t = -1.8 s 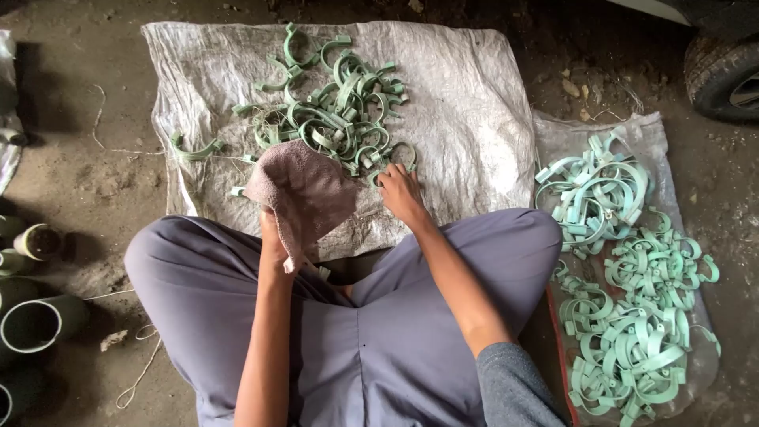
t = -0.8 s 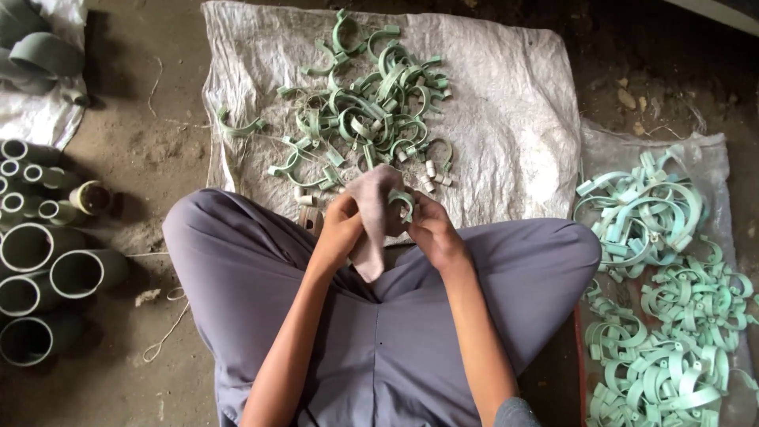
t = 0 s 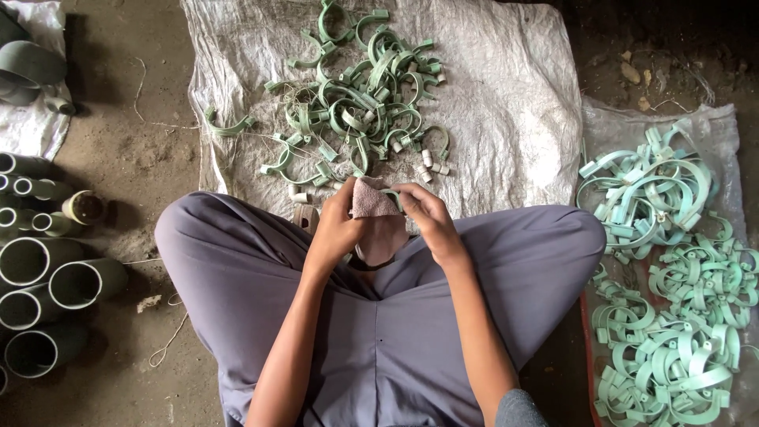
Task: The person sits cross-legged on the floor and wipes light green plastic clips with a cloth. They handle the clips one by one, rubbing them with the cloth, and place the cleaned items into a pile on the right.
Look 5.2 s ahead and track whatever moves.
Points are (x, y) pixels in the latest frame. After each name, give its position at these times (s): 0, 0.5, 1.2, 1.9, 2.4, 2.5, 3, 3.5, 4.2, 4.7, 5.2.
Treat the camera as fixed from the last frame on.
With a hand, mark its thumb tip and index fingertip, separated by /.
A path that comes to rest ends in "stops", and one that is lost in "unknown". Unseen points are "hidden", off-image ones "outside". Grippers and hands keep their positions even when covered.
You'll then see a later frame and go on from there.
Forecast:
pinkish-brown cloth: (377, 217) (385, 212) (389, 216) (395, 215) (383, 220) (383, 220) (384, 211) (387, 214) (390, 213) (387, 220) (388, 211)
left hand: (371, 210)/(371, 195) (372, 211)/(373, 187) (382, 230)/(382, 204) (392, 225)/(390, 201) (380, 210)/(377, 208) (379, 206)/(374, 210) (371, 217)/(373, 204) (382, 210)/(379, 206) (385, 216)/(385, 202) (384, 215)/(392, 208) (378, 214)/(378, 192)

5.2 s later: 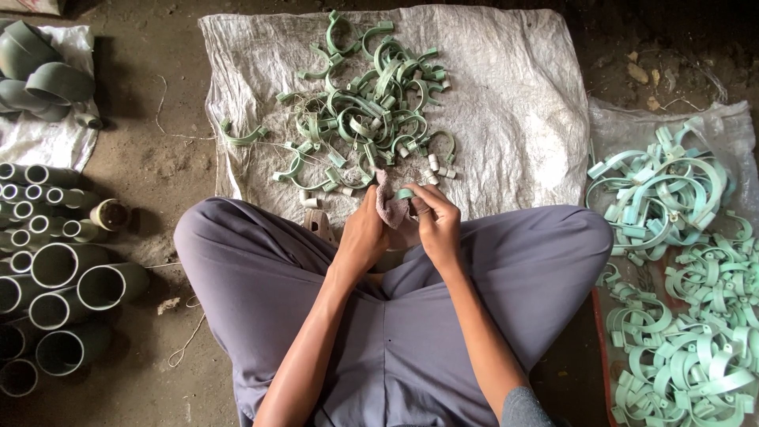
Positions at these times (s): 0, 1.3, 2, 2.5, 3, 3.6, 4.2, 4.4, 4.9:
pinkish-brown cloth: (394, 212) (394, 210) (391, 213) (388, 232) (391, 232) (392, 234) (385, 222) (385, 216) (378, 190)
light green plastic clip: (406, 195) (405, 191) (405, 200) (399, 206) (405, 204) (407, 201) (428, 196) (429, 194) (404, 189)
left hand: (384, 216)/(383, 194) (389, 210)/(387, 205) (398, 211)/(389, 210) (380, 194)/(394, 214) (382, 202)/(387, 223) (385, 206)/(387, 227) (372, 204)/(381, 223) (364, 202)/(379, 215) (383, 193)/(386, 185)
right hand: (414, 193)/(402, 185) (417, 190)/(406, 180) (413, 194)/(399, 190) (399, 206)/(389, 197) (406, 203)/(396, 193) (414, 200)/(402, 191) (448, 198)/(433, 184) (446, 190)/(430, 178) (419, 183)/(415, 173)

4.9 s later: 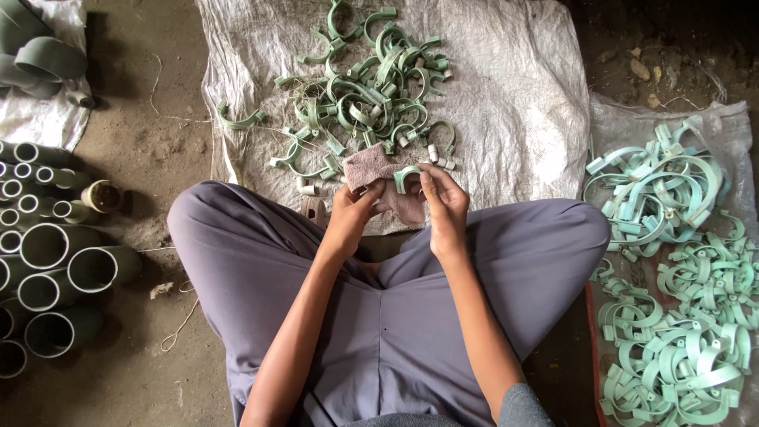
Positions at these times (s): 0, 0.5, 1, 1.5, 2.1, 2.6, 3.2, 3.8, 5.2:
pinkish-brown cloth: (379, 178) (377, 171) (385, 190) (386, 192) (386, 180) (390, 186) (388, 189) (373, 229) (384, 207)
light green plastic clip: (407, 177) (404, 177) (405, 183) (411, 186) (409, 181) (409, 186) (408, 188) (388, 232) (397, 184)
left hand: (385, 181)/(388, 173) (377, 192)/(384, 168) (384, 200)/(382, 190) (401, 213)/(387, 208) (402, 205)/(397, 195) (399, 207)/(390, 209) (398, 200)/(391, 193) (378, 232)/(375, 228) (389, 193)/(384, 187)
right hand: (422, 171)/(419, 161) (416, 180)/(413, 168) (415, 184)/(411, 171) (417, 188)/(407, 177) (426, 179)/(418, 162) (422, 179)/(417, 172) (415, 189)/(409, 179) (392, 230)/(384, 226) (407, 180)/(400, 175)

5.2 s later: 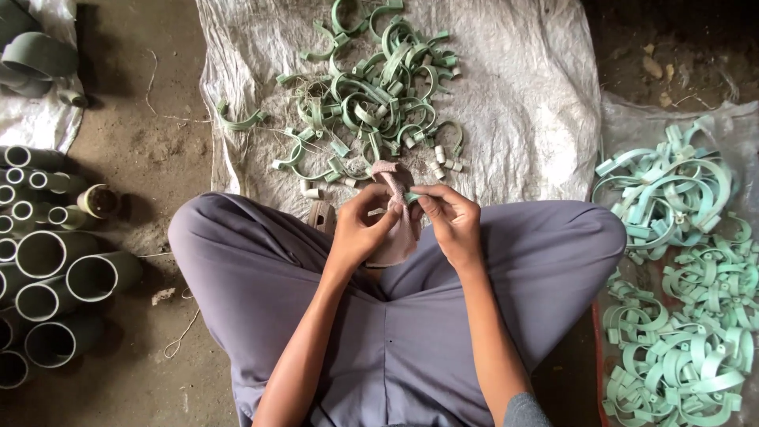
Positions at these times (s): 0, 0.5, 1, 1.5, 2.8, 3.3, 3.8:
light green plastic clip: (412, 197) (411, 207) (412, 201) (450, 183) (447, 183) (438, 187) (447, 182)
left hand: (403, 205)/(397, 198) (409, 225)/(395, 207) (398, 205)/(390, 206) (391, 199)/(392, 198) (381, 202)/(393, 208) (377, 195)/(381, 196) (366, 192)/(370, 194)
right hand: (423, 193)/(415, 187) (417, 202)/(408, 200) (413, 200)/(405, 190) (465, 179)/(454, 156) (463, 190)/(467, 163) (456, 192)/(460, 167) (466, 187)/(470, 162)

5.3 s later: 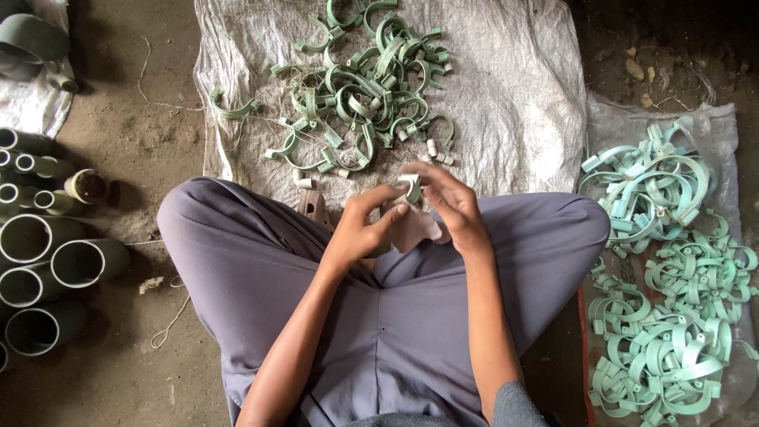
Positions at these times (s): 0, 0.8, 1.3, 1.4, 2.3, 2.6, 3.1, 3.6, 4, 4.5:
pinkish-brown cloth: (412, 227) (386, 244) (395, 245) (400, 238) (380, 222) (388, 207) (397, 200) (410, 176) (390, 214) (387, 223)
light green plastic clip: (410, 187) (400, 201) (400, 197) (402, 197) (377, 171) (387, 168) (401, 167) (426, 166) (397, 179) (386, 183)
left hand: (409, 207)/(413, 197) (389, 198)/(387, 214) (397, 196)/(403, 204) (398, 201)/(404, 202) (375, 184)/(380, 185) (391, 183)/(396, 172) (395, 191)/(404, 174) (372, 178)/(387, 168) (383, 184)/(389, 168) (374, 183)/(378, 171)
right hand: (425, 182)/(410, 159) (403, 197)/(398, 188) (404, 193)/(399, 182) (406, 192)/(401, 182) (396, 207)/(378, 203) (401, 192)/(397, 184) (403, 184)/(404, 174) (424, 180)/(430, 173) (414, 188)/(411, 181) (399, 191)/(383, 196)

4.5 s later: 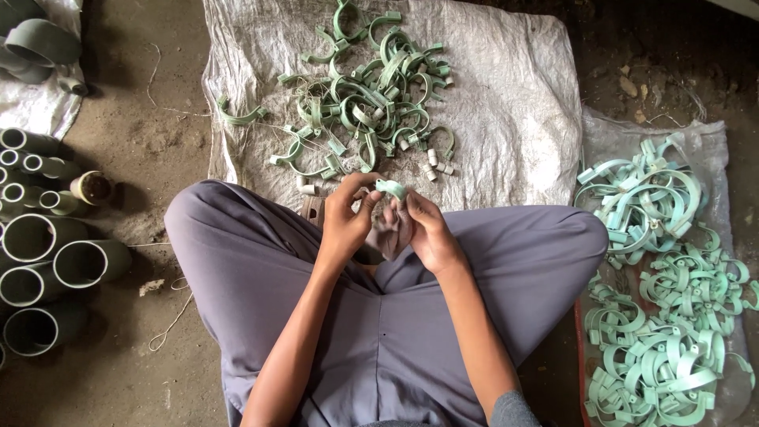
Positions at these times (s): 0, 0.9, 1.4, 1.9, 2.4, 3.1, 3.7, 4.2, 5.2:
pinkish-brown cloth: (390, 228) (422, 243) (406, 253) (391, 254) (413, 229) (401, 218) (393, 218) (401, 218) (408, 193)
light green plastic clip: (390, 189) (391, 190) (386, 191) (389, 193) (364, 203) (380, 174) (383, 177) (399, 175) (382, 165)
left hand: (378, 188)/(383, 176) (386, 197)/(388, 182) (373, 190)/(383, 183) (378, 192)/(386, 195) (379, 199)/(385, 192) (373, 175)/(382, 154) (379, 183)/(383, 167) (398, 191)/(398, 177) (377, 181)/(380, 163)
right hand: (402, 196)/(386, 201) (412, 198)/(411, 219) (404, 195)/(394, 215) (413, 206)/(405, 218) (447, 184)/(434, 196) (400, 183)/(394, 176) (392, 193)/(388, 172) (409, 186)/(408, 167) (403, 184)/(396, 174)

